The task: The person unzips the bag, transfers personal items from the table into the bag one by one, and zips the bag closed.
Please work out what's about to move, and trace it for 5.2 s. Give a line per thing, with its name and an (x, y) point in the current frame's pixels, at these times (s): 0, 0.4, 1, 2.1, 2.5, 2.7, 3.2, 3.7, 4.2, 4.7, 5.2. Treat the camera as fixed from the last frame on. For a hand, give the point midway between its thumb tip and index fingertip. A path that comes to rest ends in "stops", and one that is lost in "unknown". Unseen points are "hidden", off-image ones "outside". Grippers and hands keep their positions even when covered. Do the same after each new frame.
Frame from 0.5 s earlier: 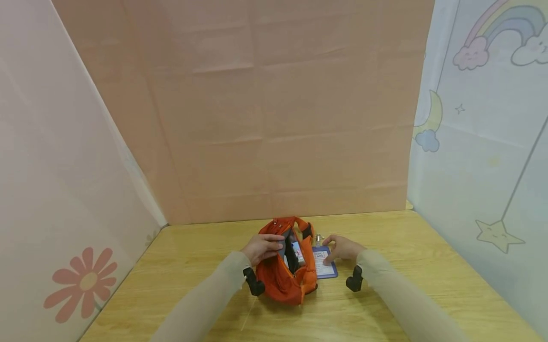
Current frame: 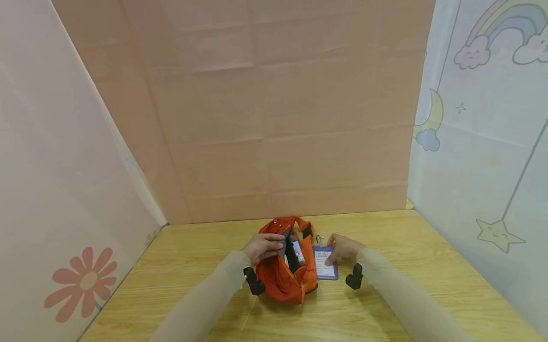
blue ID badge holder: (325, 262) (327, 261) (335, 261) (328, 250) (318, 250) (312, 252) (306, 257) (302, 258) (300, 256) (298, 253) (295, 252)
right hand: (333, 259) (335, 256) (342, 257) (335, 242) (325, 243) (320, 244) (312, 250) (308, 250) (306, 249) (303, 247) (301, 246)

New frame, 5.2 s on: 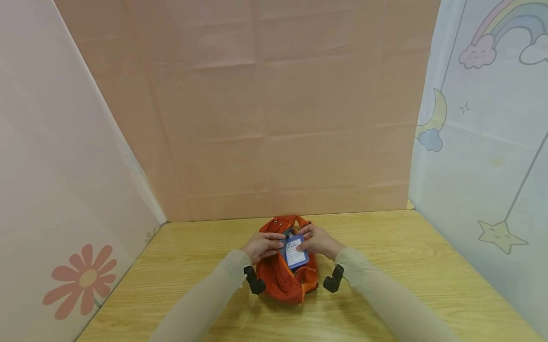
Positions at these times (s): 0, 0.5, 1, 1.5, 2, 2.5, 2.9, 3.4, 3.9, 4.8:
right hand: (302, 245) (303, 245) (305, 244) (300, 245) (297, 246) (296, 247) (295, 249) (295, 249) (295, 252) (312, 239)

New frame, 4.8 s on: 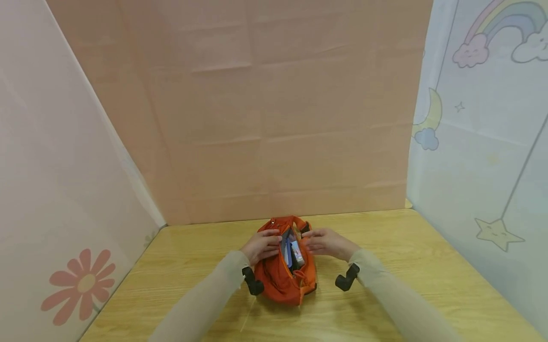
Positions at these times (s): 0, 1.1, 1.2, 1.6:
left hand: (284, 238) (292, 248) (292, 248) unknown

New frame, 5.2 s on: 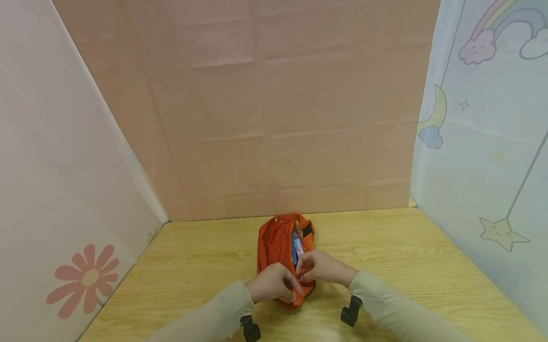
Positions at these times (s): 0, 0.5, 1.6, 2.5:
right hand: (304, 282) (306, 282) (307, 259) unknown

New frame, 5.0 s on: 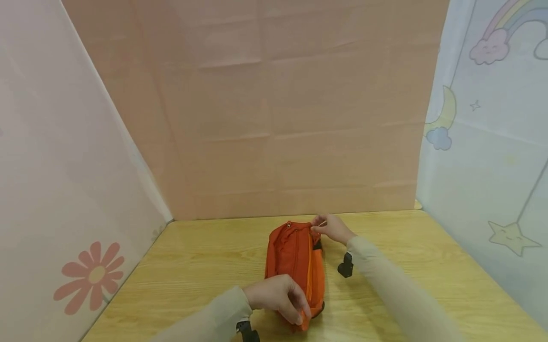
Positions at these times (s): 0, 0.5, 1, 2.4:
left hand: (310, 323) (298, 258) (297, 254) unknown
right hand: (317, 230) (314, 237) (294, 296) unknown

